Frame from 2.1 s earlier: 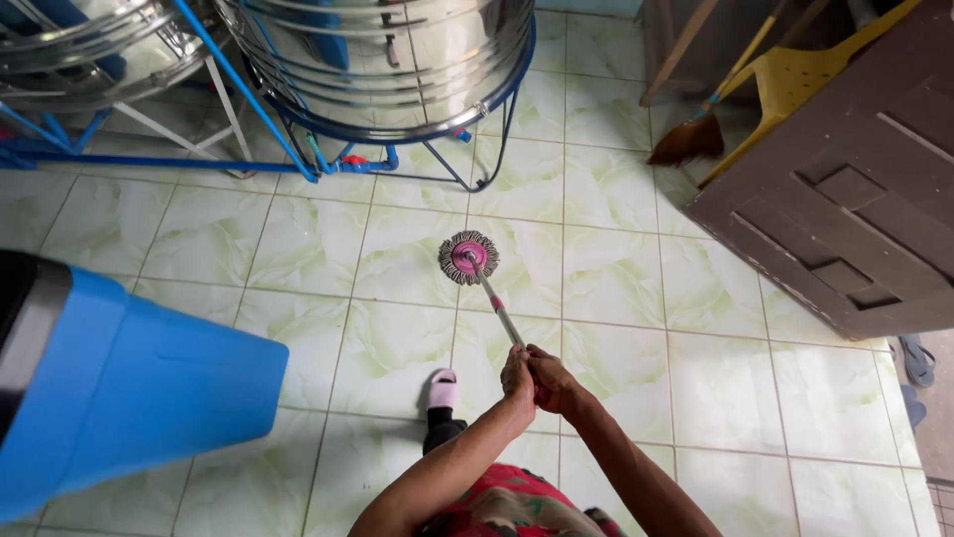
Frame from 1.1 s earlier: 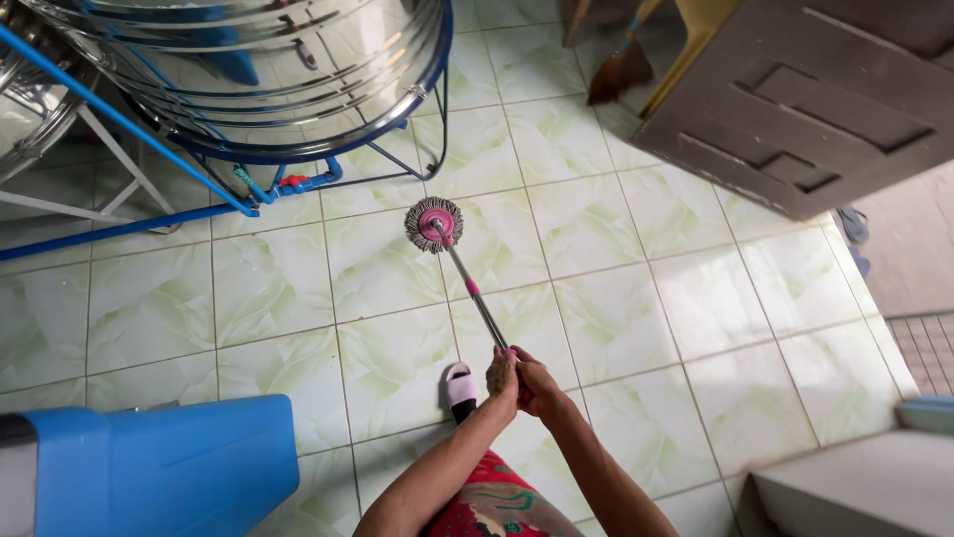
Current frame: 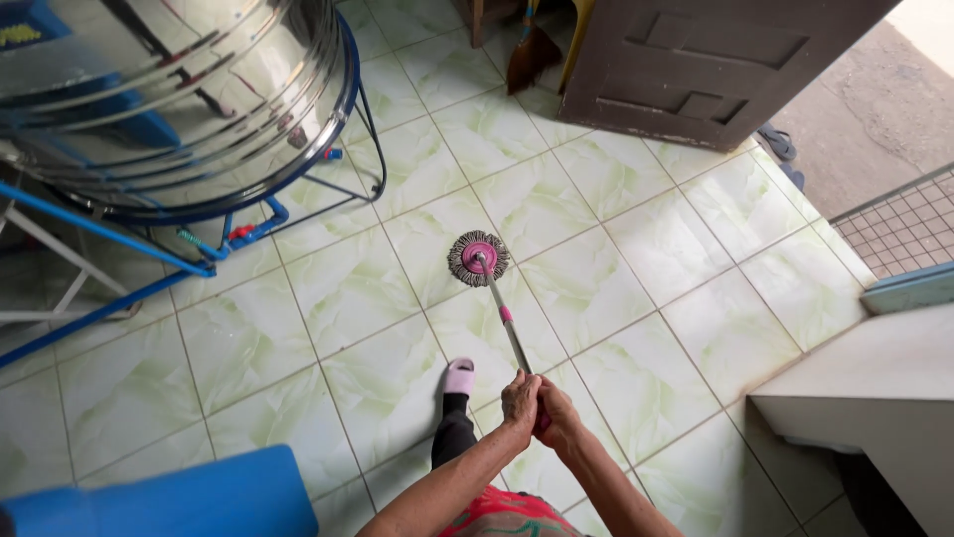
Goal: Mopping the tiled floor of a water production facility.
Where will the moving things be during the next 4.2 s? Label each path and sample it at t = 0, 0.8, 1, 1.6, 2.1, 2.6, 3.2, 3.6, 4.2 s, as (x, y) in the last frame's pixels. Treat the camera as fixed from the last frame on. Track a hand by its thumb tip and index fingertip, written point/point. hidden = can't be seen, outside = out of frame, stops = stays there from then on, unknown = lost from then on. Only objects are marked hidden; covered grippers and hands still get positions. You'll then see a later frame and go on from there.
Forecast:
pink spin mop with metal handle: (505, 313) (484, 248) (490, 265) (525, 189) (543, 212) (572, 304) (637, 259) (705, 225) (618, 333)
left hand: (536, 375)/(524, 367) (493, 317)/(484, 309) (491, 339)/(484, 331) (522, 244)/(522, 252) (527, 276)/(522, 270) (530, 352)/(533, 364) (597, 291)/(599, 295) (672, 264)/(666, 273) (562, 372)/(564, 366)
right hand: (532, 380)/(525, 372) (486, 321)/(483, 311) (484, 337)/(483, 328) (515, 243)/(513, 239) (521, 275)/(522, 268) (513, 363)/(522, 356) (581, 302)/(590, 303) (662, 268)/(669, 267) (548, 374)/(566, 376)

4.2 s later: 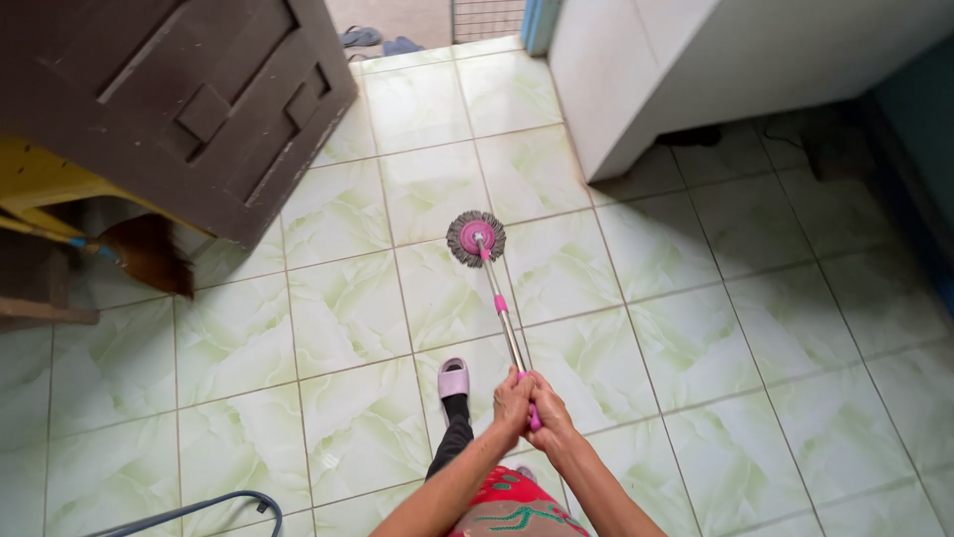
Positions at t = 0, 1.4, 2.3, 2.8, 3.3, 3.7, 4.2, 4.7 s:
pink spin mop with metal handle: (499, 303) (505, 173) (646, 351) (630, 246) (652, 253) (726, 360) (740, 337) (717, 221)
left hand: (530, 378)/(517, 365) (528, 231)/(522, 228) (693, 445)/(668, 427) (656, 313)/(648, 310) (685, 324)/(662, 314) (785, 456)/(753, 437) (797, 423)/(763, 407) (748, 285)/(732, 289)
right hand: (525, 388)/(528, 367) (527, 238)/(524, 229) (677, 448)/(667, 435) (648, 327)/(642, 313) (675, 323)/(666, 320) (771, 451)/(759, 441) (785, 426)/(773, 410) (744, 285)/(737, 280)

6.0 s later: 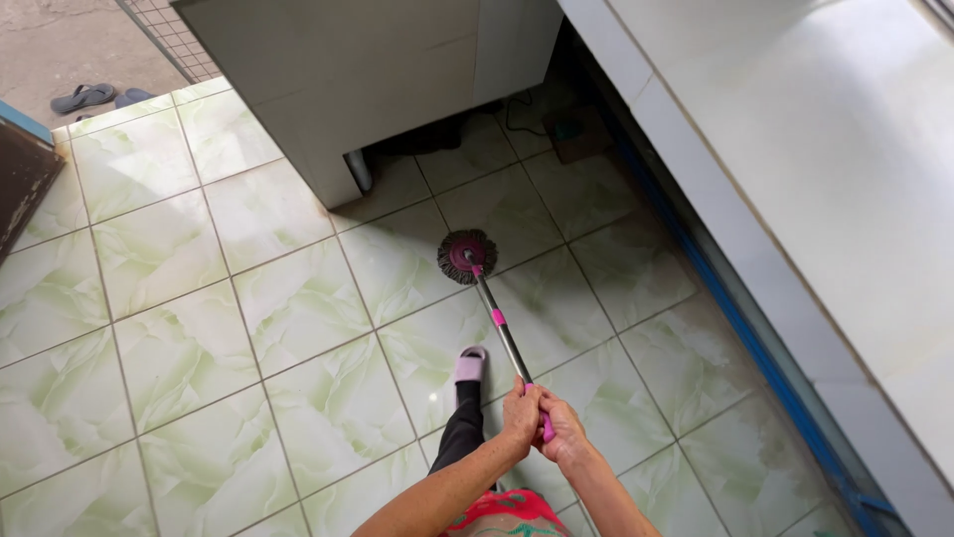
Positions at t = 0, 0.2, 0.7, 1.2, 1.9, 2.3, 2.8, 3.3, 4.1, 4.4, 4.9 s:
pink spin mop with metal handle: (498, 318) (490, 277) (491, 232) (484, 280) (422, 156) (455, 217) (502, 250) (505, 148) (544, 281) (547, 229) (528, 262)
left hand: (534, 386)/(537, 380) (523, 342)/(510, 335) (522, 295)/(513, 293) (532, 350)/(520, 343) (458, 204)/(458, 208) (493, 278)/(480, 276) (533, 323)/(521, 319) (521, 202)/(514, 204) (572, 360)/(556, 351) (557, 299)/(548, 291) (518, 346)/(507, 328)
right hand: (538, 392)/(531, 385) (526, 349)/(520, 341) (528, 297)/(521, 289) (543, 359)/(534, 343) (461, 203)/(451, 202) (497, 282)/(489, 278) (542, 337)/(537, 331) (525, 205)/(518, 205) (576, 371)/(568, 362) (561, 296)/(554, 291) (536, 318)/(534, 323)

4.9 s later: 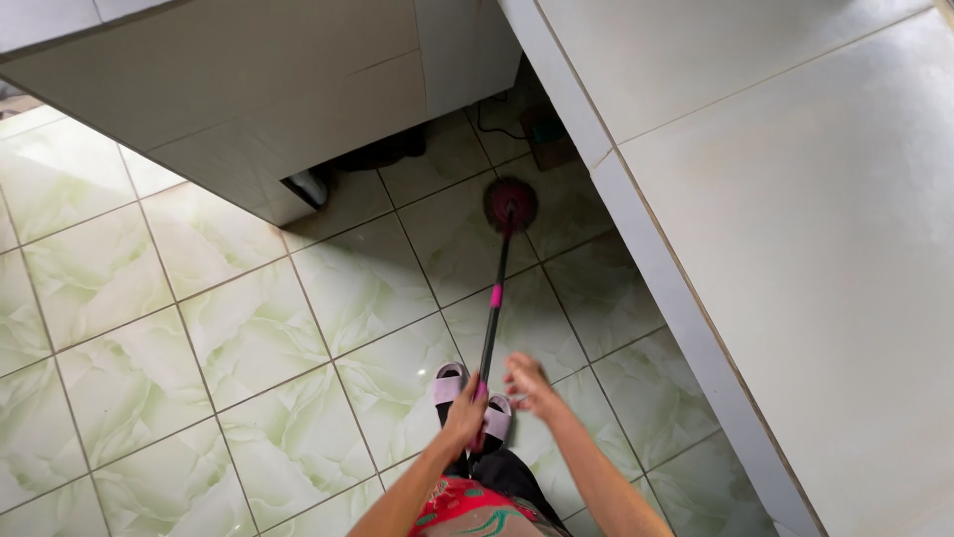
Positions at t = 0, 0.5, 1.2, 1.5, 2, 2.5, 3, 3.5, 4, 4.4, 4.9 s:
pink spin mop with metal handle: (496, 297) (524, 352) (504, 386) (462, 433) (592, 402) (646, 396) (589, 391) (617, 288) (578, 321) (549, 417) (530, 346)
left hand: (485, 394)/(475, 370) (488, 456)/(486, 421) (434, 461)/(447, 435) (356, 489)/(371, 476) (523, 451)/(525, 444) (617, 461)/(622, 467) (576, 481)/(581, 490) (612, 364)/(592, 350) (587, 407)/(579, 398) (591, 504)/(604, 529) (569, 414)/(585, 433)
right hand: (506, 360)/(505, 363) (494, 412)/(482, 424) (449, 432)/(442, 439) (394, 468)/(382, 474) (536, 459)/(523, 451) (620, 483)/(624, 470) (585, 505)/(588, 482) (612, 364)/(613, 352) (592, 416)/(589, 399) outside/(607, 512) (590, 445)/(580, 430)

